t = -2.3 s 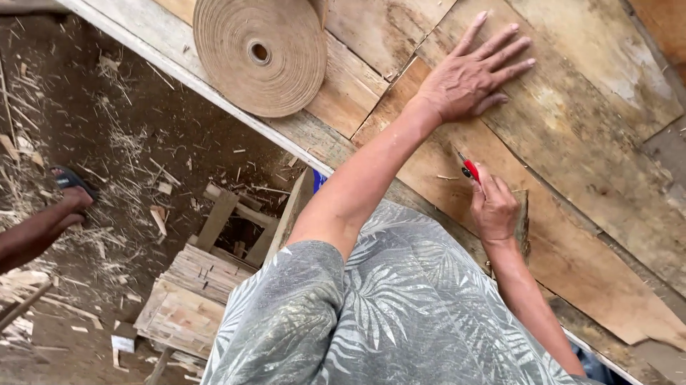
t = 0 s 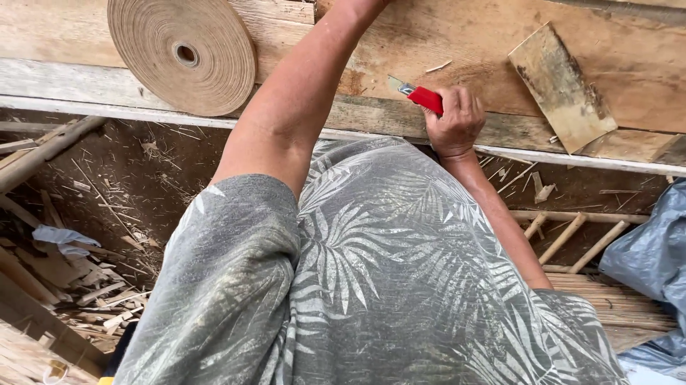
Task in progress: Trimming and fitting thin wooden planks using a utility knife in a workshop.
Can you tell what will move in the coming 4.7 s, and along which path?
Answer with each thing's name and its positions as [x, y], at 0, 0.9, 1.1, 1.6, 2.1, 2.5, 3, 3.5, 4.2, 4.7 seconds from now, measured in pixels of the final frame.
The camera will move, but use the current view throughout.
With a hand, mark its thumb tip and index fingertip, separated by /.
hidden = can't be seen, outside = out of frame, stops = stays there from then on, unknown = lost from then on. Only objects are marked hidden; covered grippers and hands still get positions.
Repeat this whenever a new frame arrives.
red utility knife: [426, 98] [435, 84] [476, 57] outside outside outside outside outside outside outside
right hand: [419, 100]/[439, 94] [423, 95]/[448, 91] [476, 59]/[480, 43] outside outside outside outside outside outside outside

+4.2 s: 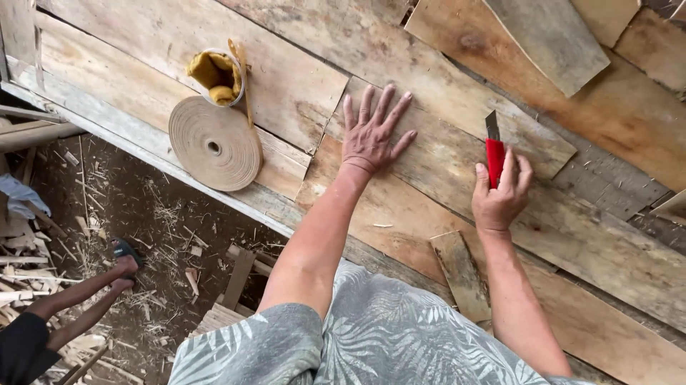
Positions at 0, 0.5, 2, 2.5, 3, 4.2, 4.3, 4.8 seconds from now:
red utility knife: [494, 157] [486, 162] hidden hidden hidden [486, 169] stops
left hand: [416, 134]/[410, 95] [414, 131]/[406, 96] [413, 131]/[401, 96] [412, 130]/[401, 91] [404, 128]/[398, 91] [413, 127]/[399, 85] [412, 128]/[398, 85] [406, 129]/[393, 84]

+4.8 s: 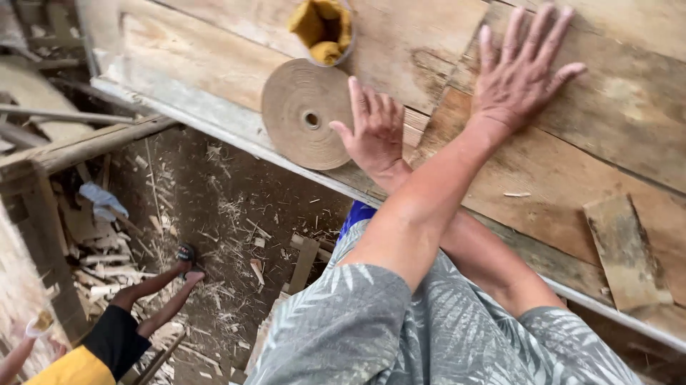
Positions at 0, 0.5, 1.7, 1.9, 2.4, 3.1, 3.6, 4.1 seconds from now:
roll of brown paper tape: [310, 118] [310, 118] [317, 117] [322, 120] [365, 142] [492, 190] [582, 134] [599, 114]
left hand: [584, 70]/[569, 10] [591, 66]/[577, 9] [592, 79]/[582, 23] [590, 76]/[581, 18] [587, 73]/[578, 14] [554, 69]/[566, 15] [537, 65]/[566, 14] [514, 70]/[571, 17]
right hand: [328, 123]/[355, 74] [338, 117]/[363, 75] [320, 117]/[350, 66] [329, 117]/[352, 65] [371, 142]/[401, 81] [484, 186]/[527, 142] [582, 137]/[616, 62] [608, 111]/[648, 13]

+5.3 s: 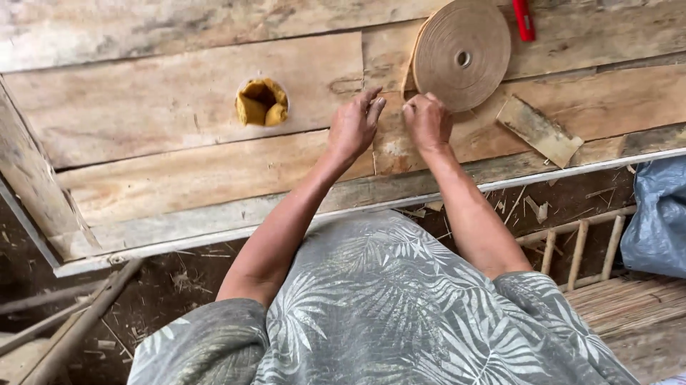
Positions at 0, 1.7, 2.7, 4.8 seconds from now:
strip of brown paper tape: hidden [617, 113] [381, 170] [367, 111]
left hand: [383, 101]/[382, 90] [638, 117]/[621, 114] [320, 218]/[325, 188] [358, 196]/[356, 195]
right hand: [403, 108]/[408, 108] [609, 114]/[604, 118] [422, 146]/[423, 139] [386, 6]/[387, 10]

